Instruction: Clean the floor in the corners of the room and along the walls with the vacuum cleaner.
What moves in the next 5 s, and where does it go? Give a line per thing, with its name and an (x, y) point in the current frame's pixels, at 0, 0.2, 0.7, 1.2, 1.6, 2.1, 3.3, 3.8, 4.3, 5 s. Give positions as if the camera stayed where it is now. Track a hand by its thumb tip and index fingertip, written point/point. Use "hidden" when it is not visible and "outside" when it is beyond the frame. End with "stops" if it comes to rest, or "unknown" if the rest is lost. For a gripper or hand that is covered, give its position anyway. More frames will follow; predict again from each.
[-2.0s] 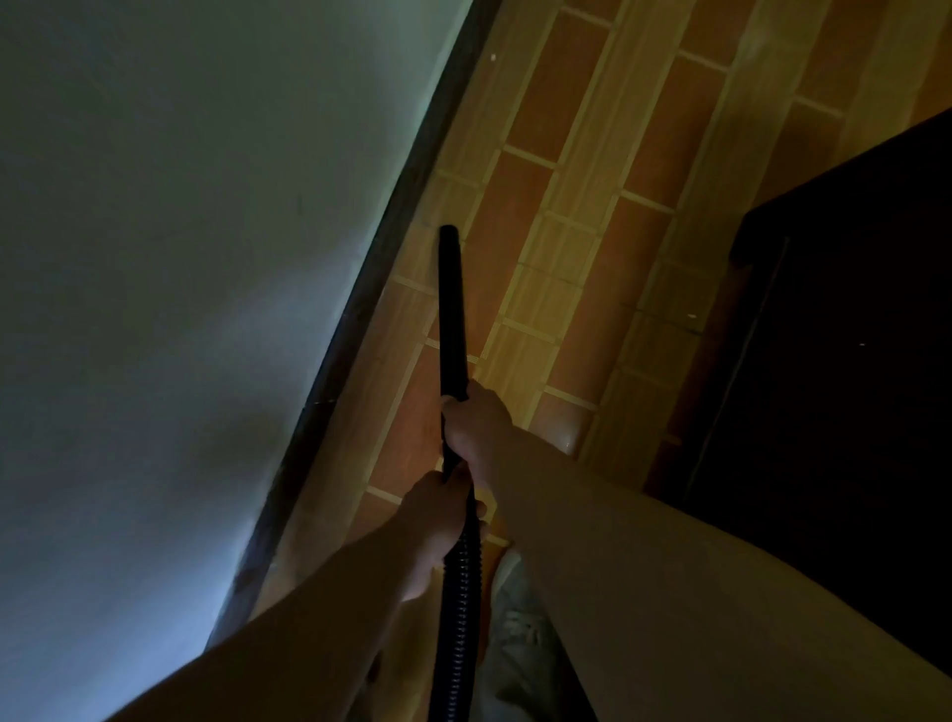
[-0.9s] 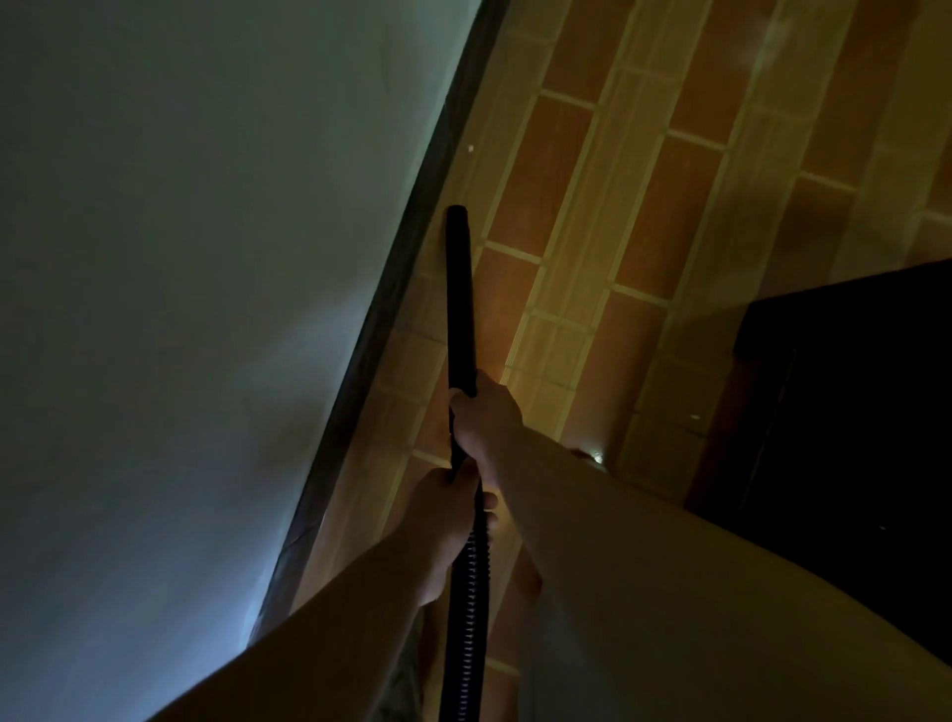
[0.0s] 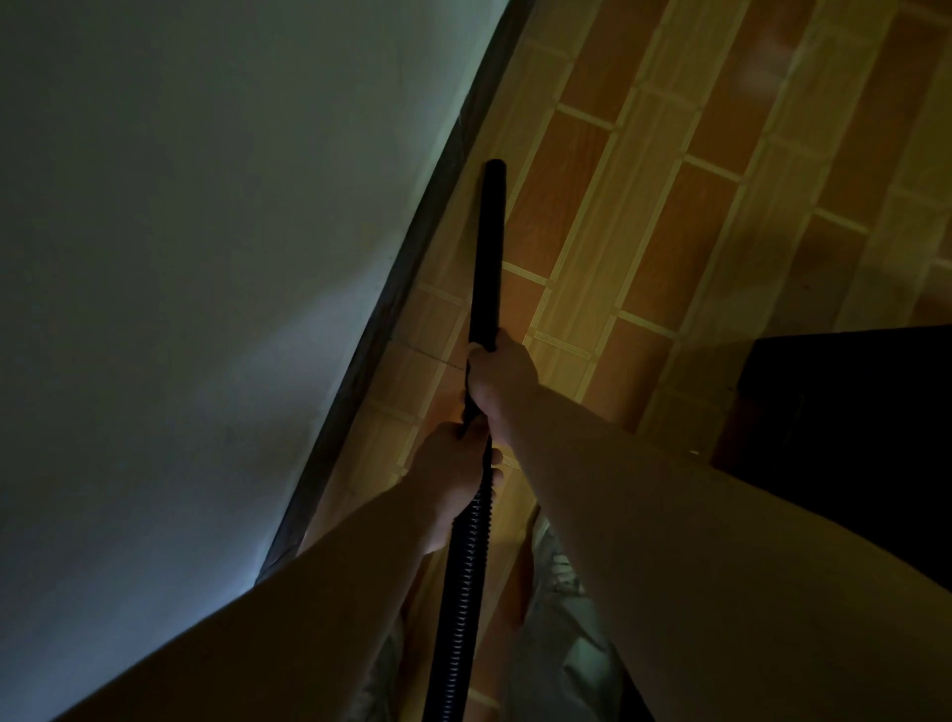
black vacuum wand with ribbed hose: (485, 320) (476, 325) (457, 425) (402, 561) (388, 641) (402, 602) outside outside outside outside
left hand: (488, 422)/(502, 451) (485, 423)/(498, 450) (474, 533)/(496, 556) (414, 706)/outside outside outside outside outside outside outside
right hand: (476, 349)/(472, 343) (467, 355)/(463, 347) (451, 449)/(453, 436) (395, 591)/(400, 575) (385, 664)/(392, 637) (411, 612)/(414, 571) outside unknown

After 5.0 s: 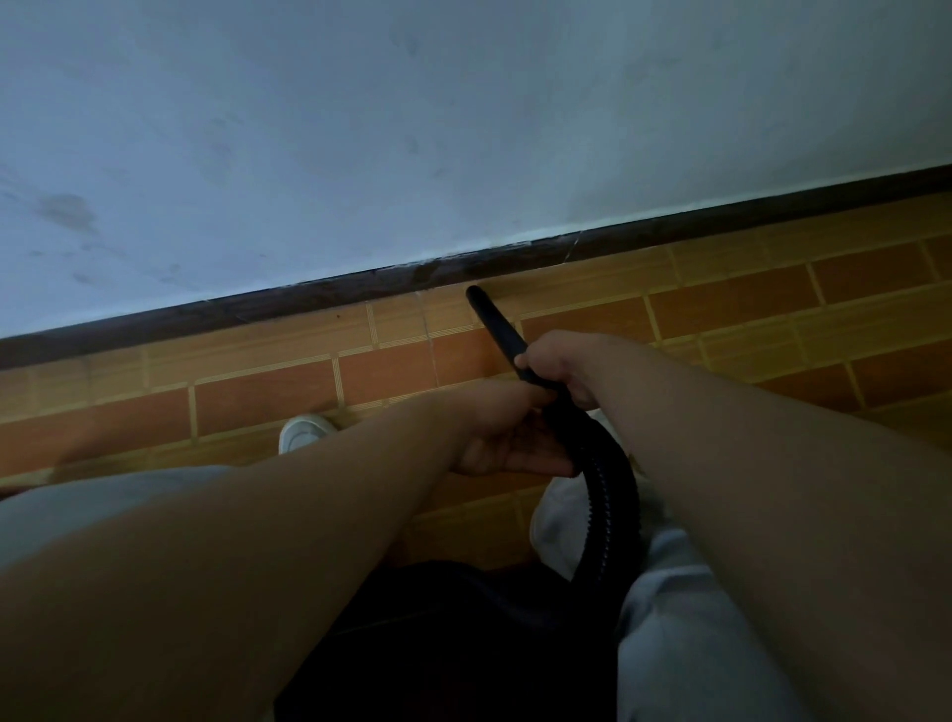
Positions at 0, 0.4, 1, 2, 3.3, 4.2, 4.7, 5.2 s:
black vacuum wand with ribbed hose: (525, 362) (512, 357) (451, 354) (434, 350) (398, 323) (564, 329) (569, 319) (572, 311)
left hand: (560, 398)/(573, 423) (491, 380)/(495, 401) (460, 348)/(466, 366) (430, 346)/(441, 352) (394, 319)/(405, 324) (574, 328)/(577, 345) (573, 313)/(578, 331) (572, 317)/(577, 328)
right hand: (517, 362)/(523, 372) (508, 360)/(514, 376) (463, 370)/(469, 380) (437, 358)/(441, 359) (396, 325)/(389, 312) (575, 354)/(582, 373) (564, 334)/(573, 347) (564, 328)/(567, 331)

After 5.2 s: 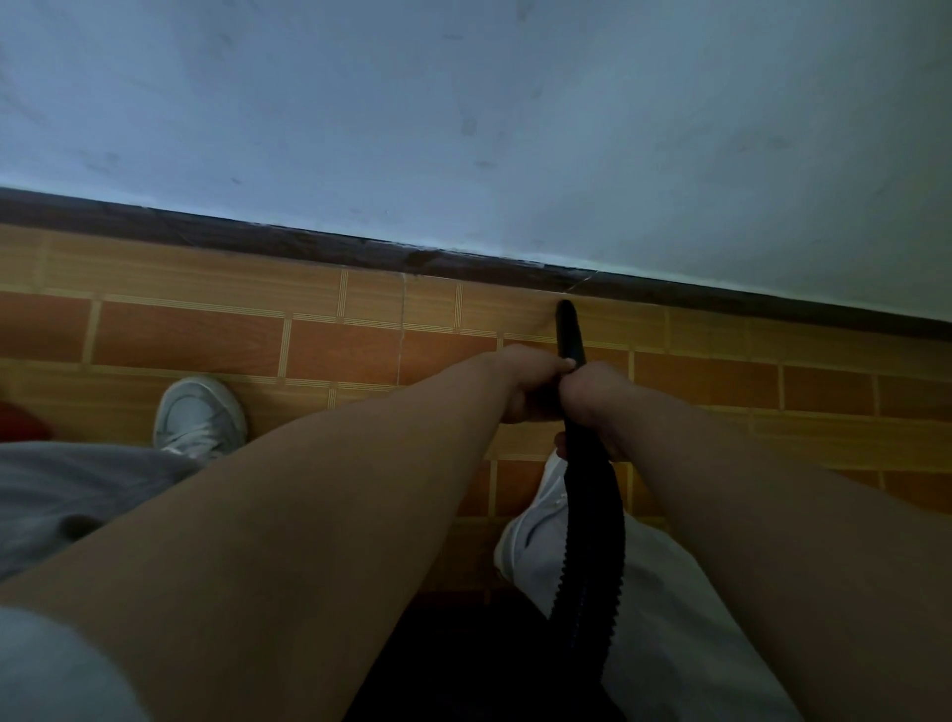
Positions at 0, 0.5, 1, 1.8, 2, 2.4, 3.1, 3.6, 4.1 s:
black vacuum wand with ribbed hose: (574, 365) (516, 357) (373, 305) (139, 250) (49, 244) outside outside outside outside
left hand: (573, 371)/(573, 383) (514, 354)/(515, 367) (382, 293)/(389, 313) (149, 244)/(173, 261) (64, 246)/(86, 261) outside outside outside outside
right hand: (563, 383)/(562, 383) (518, 369)/(514, 375) (384, 310)/(373, 302) (151, 260)/(188, 280) (45, 257)/(80, 270) outside outside outside/(5, 288) outside

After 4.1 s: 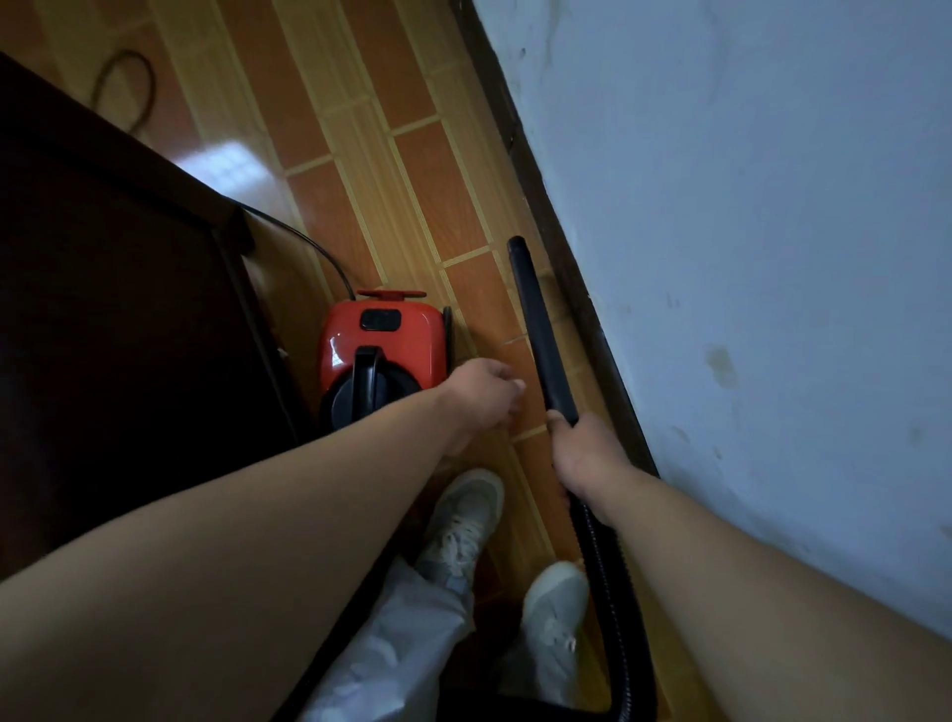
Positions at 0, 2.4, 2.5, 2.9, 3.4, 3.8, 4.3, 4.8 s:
black vacuum wand with ribbed hose: (558, 395) (633, 610) (632, 618) (643, 692) outside outside outside outside
left hand: (518, 386)/(506, 373) (625, 623)/(619, 623) (632, 629)/(631, 631) (650, 716)/(638, 706) outside outside outside outside

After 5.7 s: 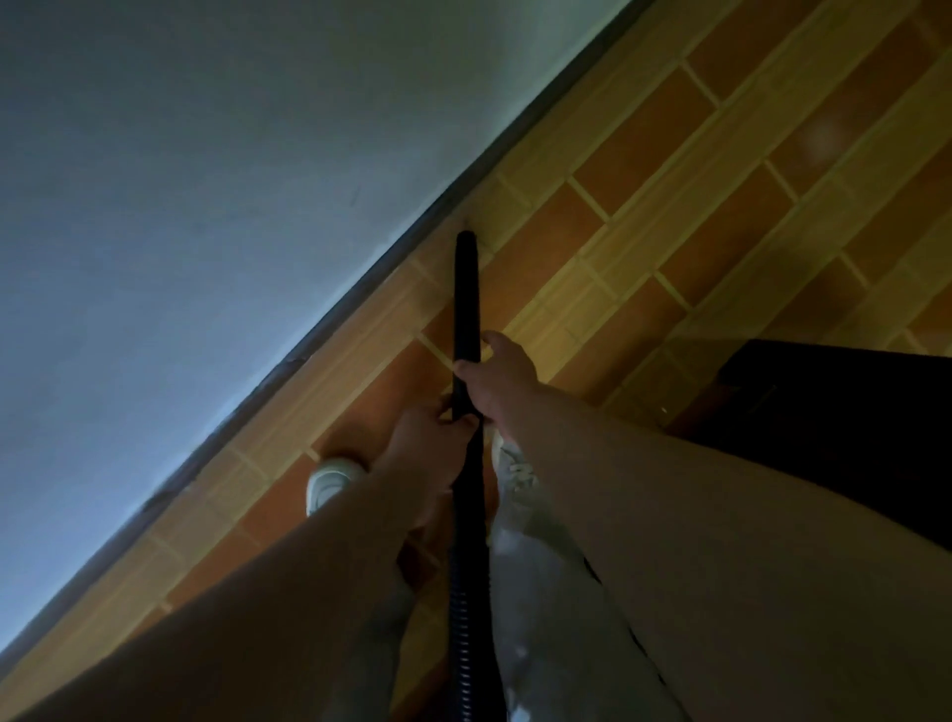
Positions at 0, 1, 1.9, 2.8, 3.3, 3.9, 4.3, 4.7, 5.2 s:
black vacuum wand with ribbed hose: (467, 357) (553, 233) (566, 234) (504, 350) (442, 399) (371, 484) (303, 540) (255, 571) (178, 605)
left hand: (471, 410)/(473, 391) (554, 302)/(551, 263) (569, 308)/(556, 262) (543, 413)/(511, 370) (490, 462)/(458, 422) (430, 535)/(438, 519) (362, 581)/(368, 562) (303, 609)/(318, 591) (207, 646)/(218, 608)
right hand: (455, 362)/(477, 337) (549, 249)/(557, 218) (567, 244)/(579, 210) (499, 355)/(508, 312) (443, 396)/(439, 360) (378, 473)/(381, 460) (314, 536)/(320, 525) (273, 568)/(282, 546) (189, 603)/(210, 572)

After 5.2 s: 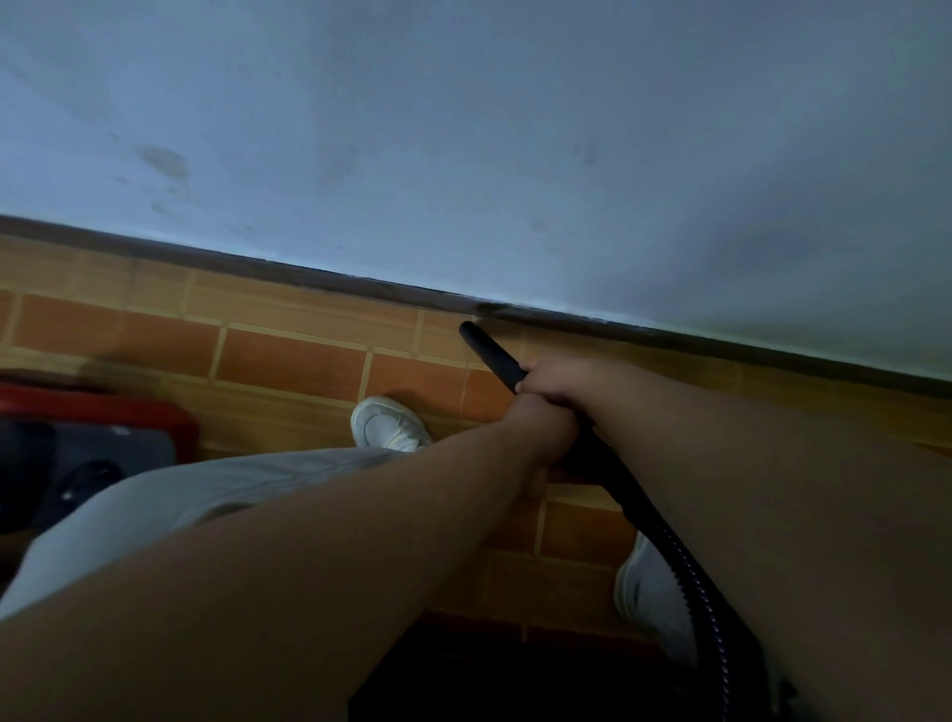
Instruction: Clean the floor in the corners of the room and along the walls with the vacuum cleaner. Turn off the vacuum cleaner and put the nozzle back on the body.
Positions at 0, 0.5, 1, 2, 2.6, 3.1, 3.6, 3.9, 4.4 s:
black vacuum wand with ribbed hose: (516, 381) (472, 363) (469, 384) (133, 298) outside outside outside outside outside
left hand: (552, 425)/(540, 411) (491, 376)/(471, 363) (535, 418)/(536, 408) (210, 313)/(221, 320) outside outside outside outside outside
right hand: (516, 387)/(517, 385) (470, 367)/(475, 361) (471, 391)/(470, 379) (192, 339)/(194, 336) (29, 376)/(61, 365) (11, 400)/(23, 368) outside/(27, 368) outside/(34, 341) outside/(38, 339)

